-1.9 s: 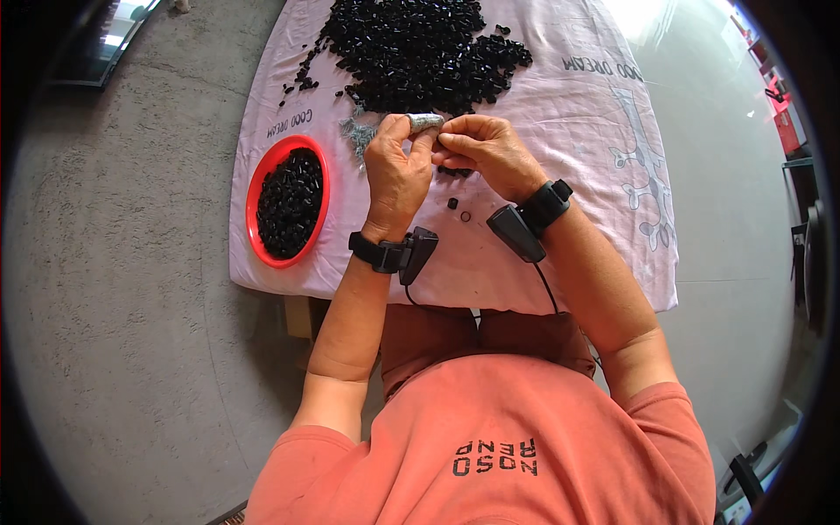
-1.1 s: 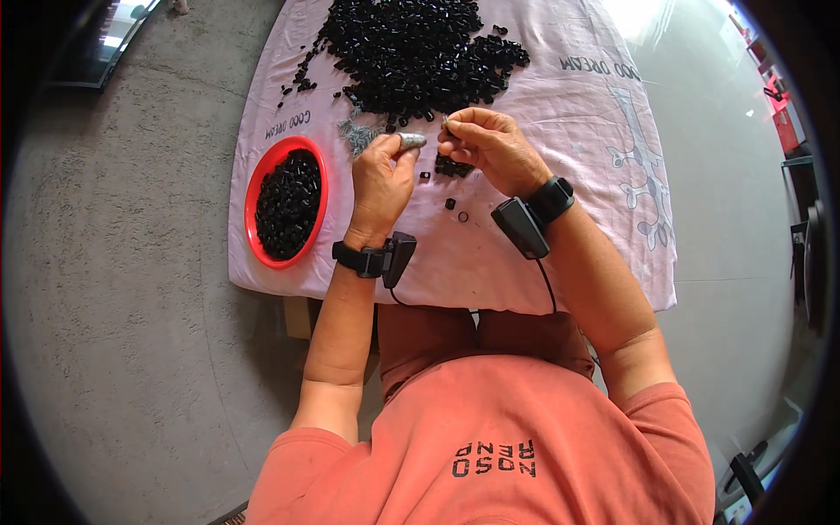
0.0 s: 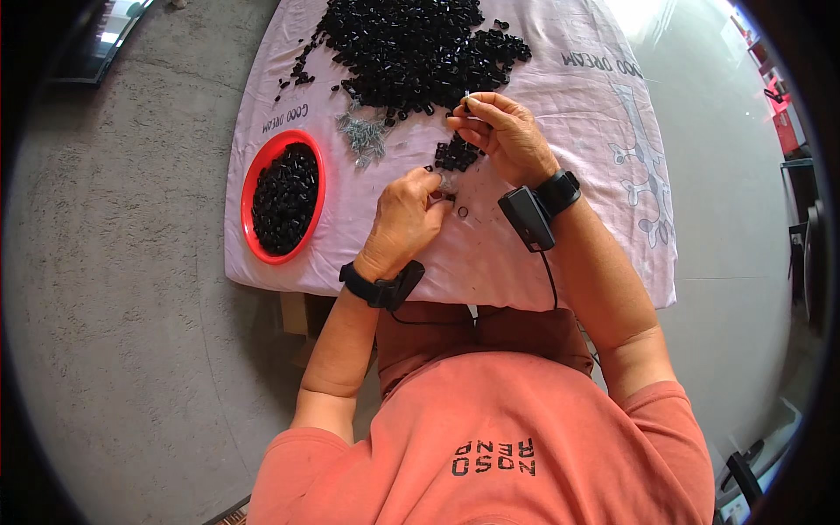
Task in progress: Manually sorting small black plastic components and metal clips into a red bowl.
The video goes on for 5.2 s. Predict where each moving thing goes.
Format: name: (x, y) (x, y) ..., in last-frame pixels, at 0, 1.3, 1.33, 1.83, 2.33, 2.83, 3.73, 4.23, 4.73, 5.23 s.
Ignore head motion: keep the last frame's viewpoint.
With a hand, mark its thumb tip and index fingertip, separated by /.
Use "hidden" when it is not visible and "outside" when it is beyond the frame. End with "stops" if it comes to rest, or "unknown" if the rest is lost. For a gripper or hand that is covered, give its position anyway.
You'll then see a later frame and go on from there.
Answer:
black plastic cap: (450, 198) (414, 148) (414, 148) (417, 144) (419, 139) hidden hidden hidden hidden hidden
small black plastic clip piece: (465, 102) (426, 150) (426, 150) (426, 148) (425, 143) (427, 141) (426, 136) (430, 139) (430, 139) (440, 129)
left hand: (441, 200)/(441, 192) (410, 147)/(409, 140) (411, 148)/(409, 141) (414, 143)/(411, 138) (416, 139)/(413, 134) (419, 139)/(415, 135) (414, 133)/(415, 131) (422, 146)/(427, 139) (420, 148)/(421, 140) (419, 179)/(424, 173)
right hand: (474, 99)/(464, 100) (430, 148)/(426, 155) (429, 148)/(426, 155) (429, 146)/(427, 154) (430, 142)/(427, 149) (433, 139)/(426, 143) (437, 134)/(429, 137) (434, 135)/(431, 140) (436, 136)/(432, 139) (446, 129)/(439, 127)

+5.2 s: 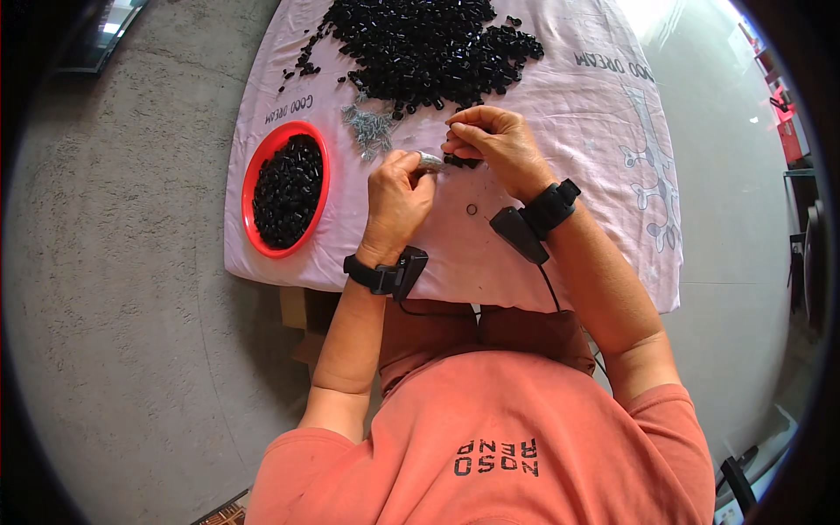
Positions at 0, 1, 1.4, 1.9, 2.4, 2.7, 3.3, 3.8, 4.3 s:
small black plastic clip piece: (449, 125) (455, 122) (455, 126) (451, 129) (434, 160) stops
left hand: (426, 175)/(431, 168) (431, 181)/(430, 177) (428, 175)/(424, 172) (425, 183)/(421, 180) (414, 155)/(412, 149) (415, 153)/(413, 146) (421, 154)/(420, 147) (413, 151)/(417, 133) (419, 153)/(419, 140)
right hand: (456, 124)/(448, 122) (459, 122)/(451, 119) (458, 127)/(449, 123) (455, 130)/(446, 128) (440, 160)/(431, 158) stops

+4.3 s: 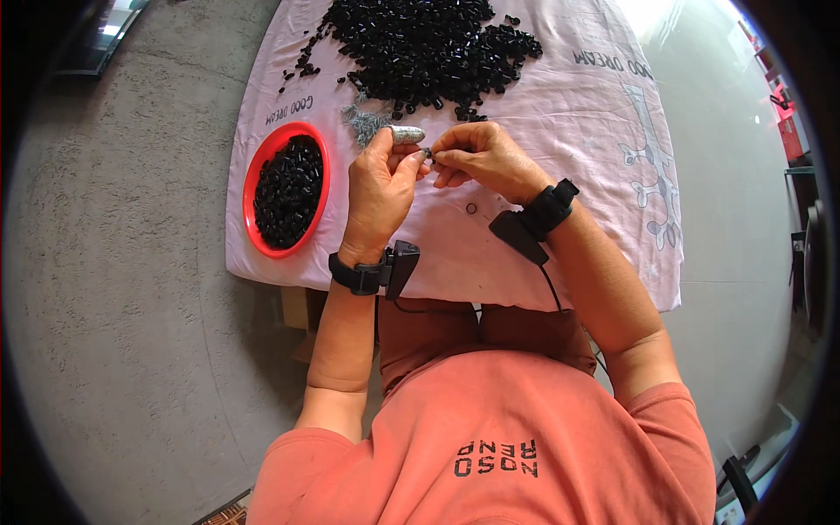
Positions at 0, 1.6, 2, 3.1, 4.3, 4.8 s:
black plastic cap: (425, 154) (424, 150) (425, 146) (427, 135) (431, 138) (436, 145)
small black plastic clip piece: (433, 156) (431, 151) (431, 149) (433, 141) (434, 139) (439, 146)
left hand: (418, 152)/(419, 139) (416, 141)/(421, 136) (416, 137)/(420, 132) (428, 145)/(425, 125) (431, 140)/(438, 124) (439, 153)/(442, 127)
right hand: (437, 153)/(431, 156) (436, 151)/(433, 147) (436, 149)/(435, 146) (438, 144)/(444, 138) (439, 137)/(431, 122) (443, 137)/(430, 129)

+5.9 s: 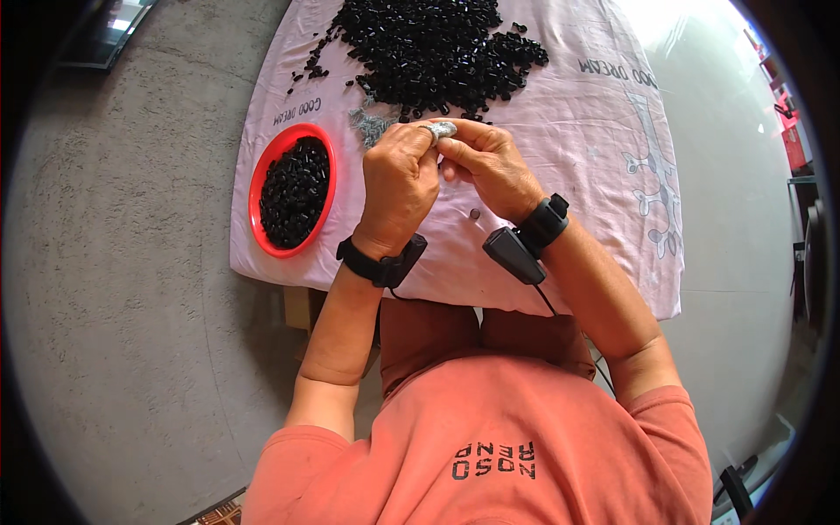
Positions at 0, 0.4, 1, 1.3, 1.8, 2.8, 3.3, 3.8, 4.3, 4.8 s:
black plastic cap: hidden hidden (493, 140) (488, 139) (473, 157) (440, 199) stops
left hand: (432, 146)/(445, 128) (431, 146)/(423, 109) (300, 163)/(297, 157) (338, 155)/(339, 144) (456, 152)/(459, 145) (435, 170)/(430, 164) (440, 144)/(443, 138) (439, 180)/(435, 172) (444, 191)/(440, 189) (428, 162)/(431, 155)
right hand: (438, 141)/(422, 131) (458, 117)/(428, 117) (514, 84)/(472, 93) (520, 81)/(470, 90) (510, 82)/(459, 87) (508, 91)/(497, 90) (452, 141)/(445, 137) (458, 142)/(449, 137) stops

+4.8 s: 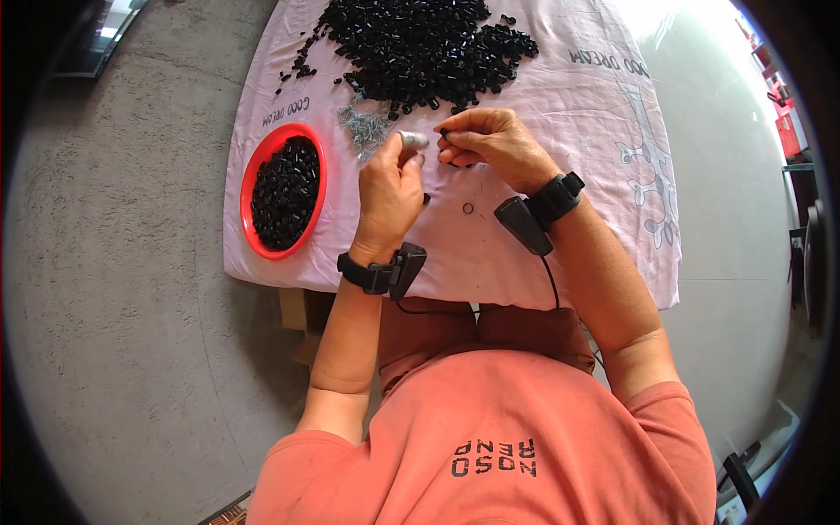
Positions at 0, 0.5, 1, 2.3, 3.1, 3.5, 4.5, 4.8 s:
black plastic cap: (425, 198) (425, 198) (425, 198) (425, 195) (416, 148) (422, 149) (420, 156) (422, 157)
small black plastic clip piece: (444, 133) (432, 145) (429, 146) (432, 144) (426, 151) stops
left hand: (418, 157)/(421, 151) (417, 135)/(421, 127) (419, 139)/(424, 130) (423, 201)/(420, 190) (410, 144)/(411, 136) (416, 149)/(416, 141) (413, 156)/(414, 150) (415, 158)/(418, 149)
right hand: (450, 135)/(437, 130) (438, 146)/(429, 144) (435, 146)/(428, 144) (438, 138)/(431, 145) (431, 147)/(427, 154) (430, 153)/(426, 158) stops

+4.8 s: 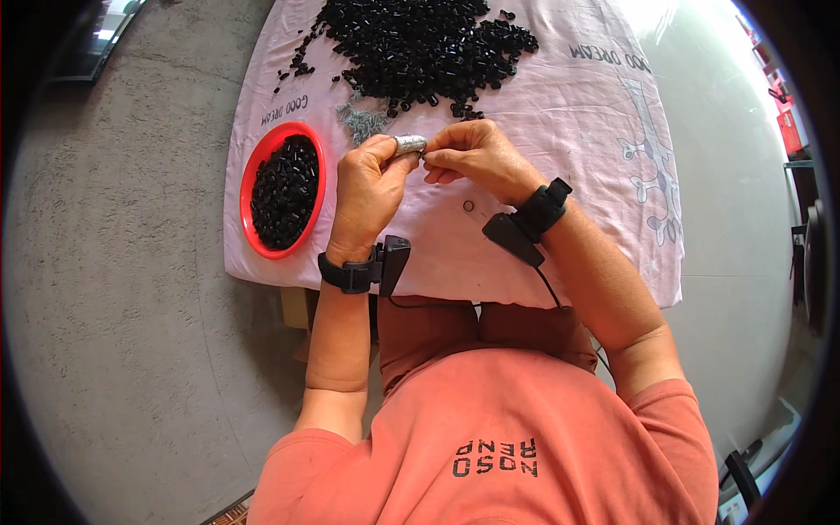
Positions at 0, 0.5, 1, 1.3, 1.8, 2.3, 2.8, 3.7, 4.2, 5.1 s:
left hand: (414, 156)/(417, 147) (408, 153)/(417, 136) (409, 154)/(416, 137) (411, 153)/(417, 139) (409, 153)/(418, 139) (424, 155)/(428, 141) (422, 158)/(427, 141) (422, 157)/(421, 138) (301, 172)/(302, 160) (436, 163)/(435, 155)
right hand: (428, 153)/(423, 156) (429, 153)/(424, 157) (429, 153)/(424, 157) (430, 151)/(423, 154) (431, 153)/(424, 146) (433, 151)/(433, 137) (427, 153)/(415, 140) (431, 144)/(418, 127) (467, 103)/(456, 98) (469, 101)/(459, 98)

